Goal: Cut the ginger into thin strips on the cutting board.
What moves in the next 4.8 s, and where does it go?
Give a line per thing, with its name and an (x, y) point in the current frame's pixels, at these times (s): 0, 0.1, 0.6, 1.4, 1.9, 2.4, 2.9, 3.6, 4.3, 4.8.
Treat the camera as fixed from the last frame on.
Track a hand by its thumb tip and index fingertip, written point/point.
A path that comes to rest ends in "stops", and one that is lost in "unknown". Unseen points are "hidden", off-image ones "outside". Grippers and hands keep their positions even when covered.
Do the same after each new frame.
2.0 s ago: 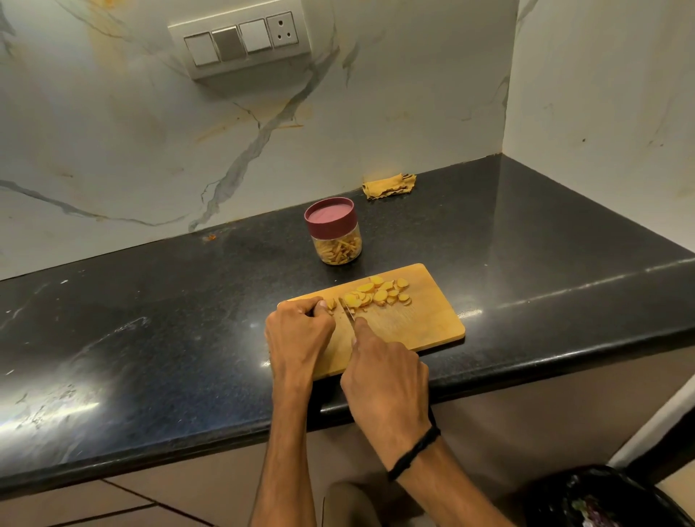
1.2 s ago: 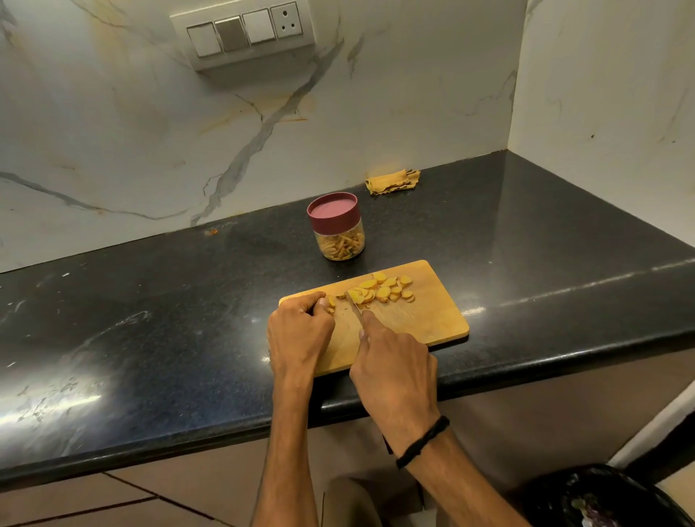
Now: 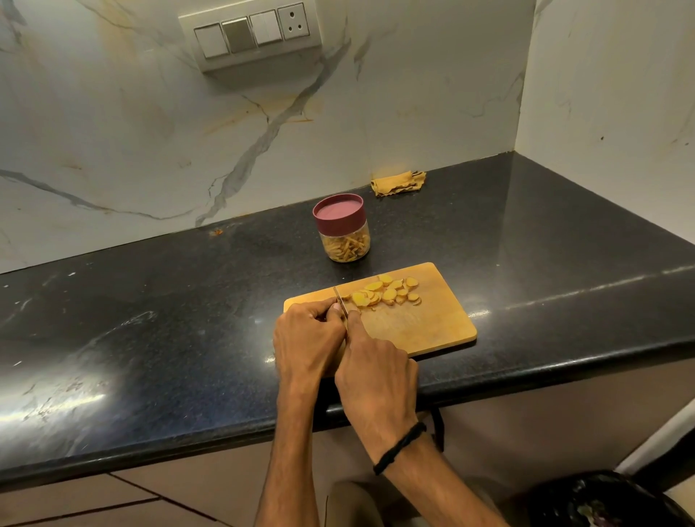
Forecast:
small knife with green handle: (344, 310) (344, 310) (348, 310) (350, 312) (348, 313) (350, 319) (369, 329) (376, 329) (393, 322) (420, 322)
left hand: (335, 301)/(338, 298) (336, 301)/(341, 298) (341, 300)/(346, 297) (341, 300)/(346, 297) (342, 300)/(347, 298) (342, 301)/(348, 299) (335, 300)/(337, 295) (334, 303)/(323, 300) (345, 306)/(341, 297) (375, 306)/(369, 298)
right hand: (348, 335)/(359, 292) (345, 337)/(359, 292) (356, 339)/(367, 293) (348, 344)/(365, 300) (346, 339)/(361, 300) (352, 343)/(359, 316) (370, 342)/(373, 320) (386, 332)/(382, 313) (398, 333)/(400, 301) (426, 332)/(430, 300)

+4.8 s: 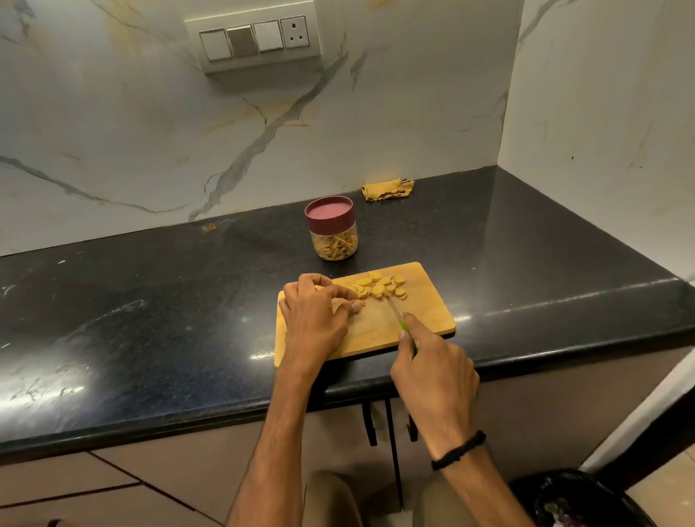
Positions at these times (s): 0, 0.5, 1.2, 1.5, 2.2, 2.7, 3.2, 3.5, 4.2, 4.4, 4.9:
small knife with green handle: (399, 315) (412, 304) (418, 298) (429, 289) (356, 309) (336, 309) (328, 308) (333, 315) (346, 326) (356, 334) (328, 309)
left hand: (359, 301)/(354, 294) (388, 281)/(390, 272) (370, 287)/(398, 269) (347, 280)/(364, 257) (314, 303)/(312, 286) (323, 301)/(314, 294) (324, 302)/(321, 301) stops
right hand: (403, 323)/(409, 295) (417, 310)/(419, 284) (429, 316)/(431, 281) (438, 302)/(443, 273) (360, 318)/(362, 290) (340, 325)/(345, 292) (338, 328)/(337, 292) (349, 349)/(345, 302) (352, 334)/(355, 305) (365, 335)/(364, 320) (332, 328)/(333, 293)

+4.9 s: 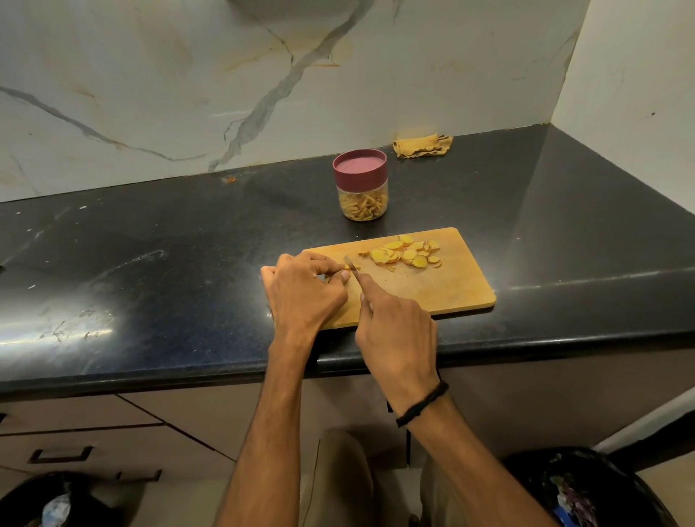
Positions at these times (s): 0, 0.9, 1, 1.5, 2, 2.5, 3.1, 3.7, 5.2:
small knife with green handle: (356, 273) (360, 271) (356, 270) (354, 279) (360, 271) (347, 271) (368, 280) (364, 276) (374, 274)
left hand: (347, 266)/(343, 267) (346, 267)/(341, 267) (345, 268)/(340, 267) (347, 269)/(343, 269) (344, 267)/(337, 264) (340, 268)/(336, 267) (330, 267)/(332, 261) (334, 265)/(332, 265) (354, 266)/(346, 259)
right hand: (360, 293)/(363, 255) (368, 303)/(375, 254) (365, 301)/(368, 256) (372, 312)/(366, 260) (375, 297)/(374, 251) (357, 306)/(361, 257) (378, 314)/(384, 264) (374, 307)/(382, 261) (382, 298)/(389, 258)

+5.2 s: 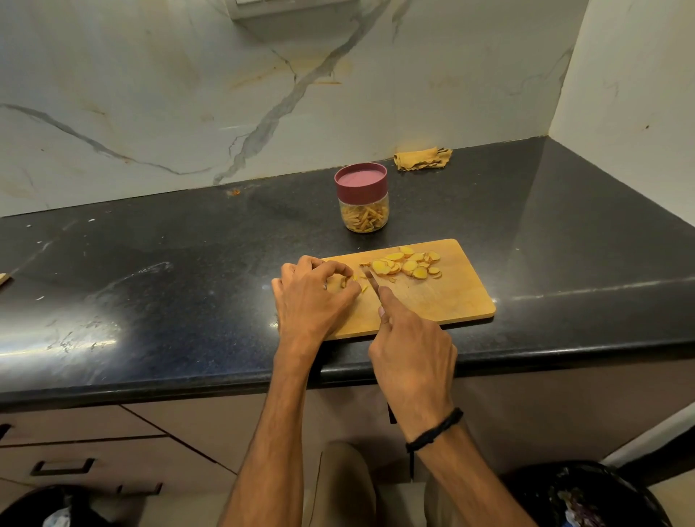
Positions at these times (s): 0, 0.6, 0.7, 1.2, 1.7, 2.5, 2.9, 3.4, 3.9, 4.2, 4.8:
small knife with green handle: (375, 285) (370, 289) (370, 289) (369, 290) (369, 287) (358, 292) (368, 285) (390, 279) (391, 279) (386, 282) (371, 286)
small ginger slice: hidden hidden hidden hidden hidden (378, 267) (378, 267) (364, 264) (359, 263) (359, 278) (358, 280)
left hand: (356, 277)/(348, 270) (354, 275)/(349, 271) (353, 275)/(347, 271) (351, 274)/(345, 277) (353, 275)/(349, 275) (336, 283)/(323, 256) (332, 264)/(329, 244) (364, 257)/(353, 256) (370, 264)/(366, 252) (361, 274)/(358, 262) (360, 273)/(356, 266)
right hand: (382, 309)/(390, 269) (377, 312)/(384, 273) (377, 312)/(385, 272) (373, 311)/(382, 272) (372, 311)/(381, 270) (362, 326)/(373, 279) (372, 312)/(385, 267) (398, 296)/(406, 266) (397, 293)/(404, 264) (391, 301)/(398, 267) (381, 312)/(385, 269)

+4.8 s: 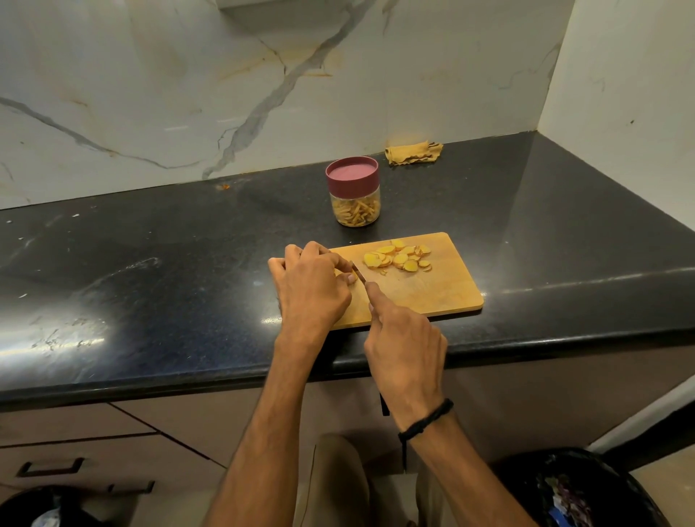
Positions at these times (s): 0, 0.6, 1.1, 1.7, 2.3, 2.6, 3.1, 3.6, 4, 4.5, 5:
small knife with green handle: (363, 279) (365, 292) (366, 276) (359, 275) (357, 277) (361, 283) (380, 304) (375, 294) (376, 295) (381, 289) (355, 290)
left hand: (352, 267)/(347, 260) (350, 264)/(347, 262) (349, 267)/(346, 263) (348, 265)/(344, 263) (346, 265)/(346, 264) (347, 267)/(346, 267) (346, 269)/(344, 268) (346, 264)/(347, 257) (352, 269)/(351, 263) (327, 261)/(334, 253) (299, 239)/(313, 237)
right hand: (373, 305)/(376, 263) (375, 330)/(379, 277) (377, 305)/(379, 261) (370, 305)/(371, 261) (368, 308)/(368, 260) (372, 314)/(373, 267) (394, 320)/(392, 284) (383, 307)/(385, 271) (384, 310)/(385, 274) (388, 305)/(393, 272) (356, 319)/(367, 276)

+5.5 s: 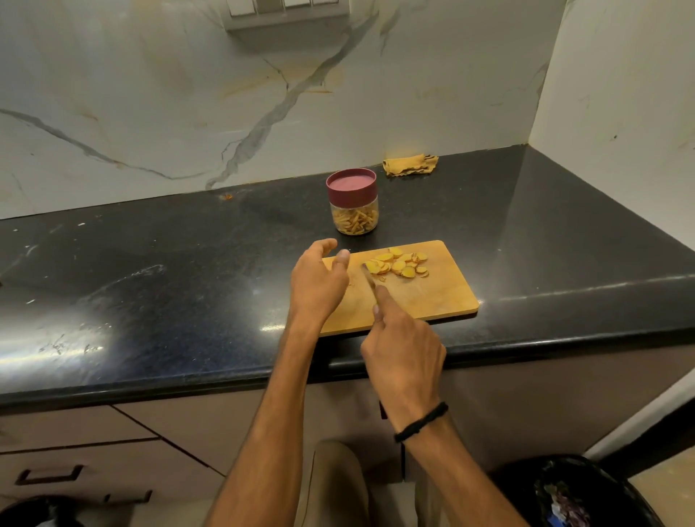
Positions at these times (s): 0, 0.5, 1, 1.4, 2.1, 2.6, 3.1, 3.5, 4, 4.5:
small knife with green handle: (371, 283) (403, 274) (395, 281) (393, 283) (380, 288) (368, 283) (380, 302) (376, 285) (362, 282) (384, 309)
large oval ginger slice: (372, 266) (369, 266) (357, 275) (359, 281) stops
left hand: (346, 250)/(333, 239) (376, 265)/(349, 234) (363, 281)/(339, 238) (359, 284)/(344, 249) (360, 281)/(353, 265) (359, 278)/(356, 267) (359, 278)/(353, 268) stops
right hand: (377, 306)/(384, 267) (410, 288)/(416, 262) (402, 294)/(407, 266) (399, 296)/(403, 268) (389, 302)/(389, 274) (381, 305)/(374, 269) (399, 340)/(394, 287) (390, 313)/(390, 269) (375, 307)/(371, 265) (406, 341)/(403, 289)

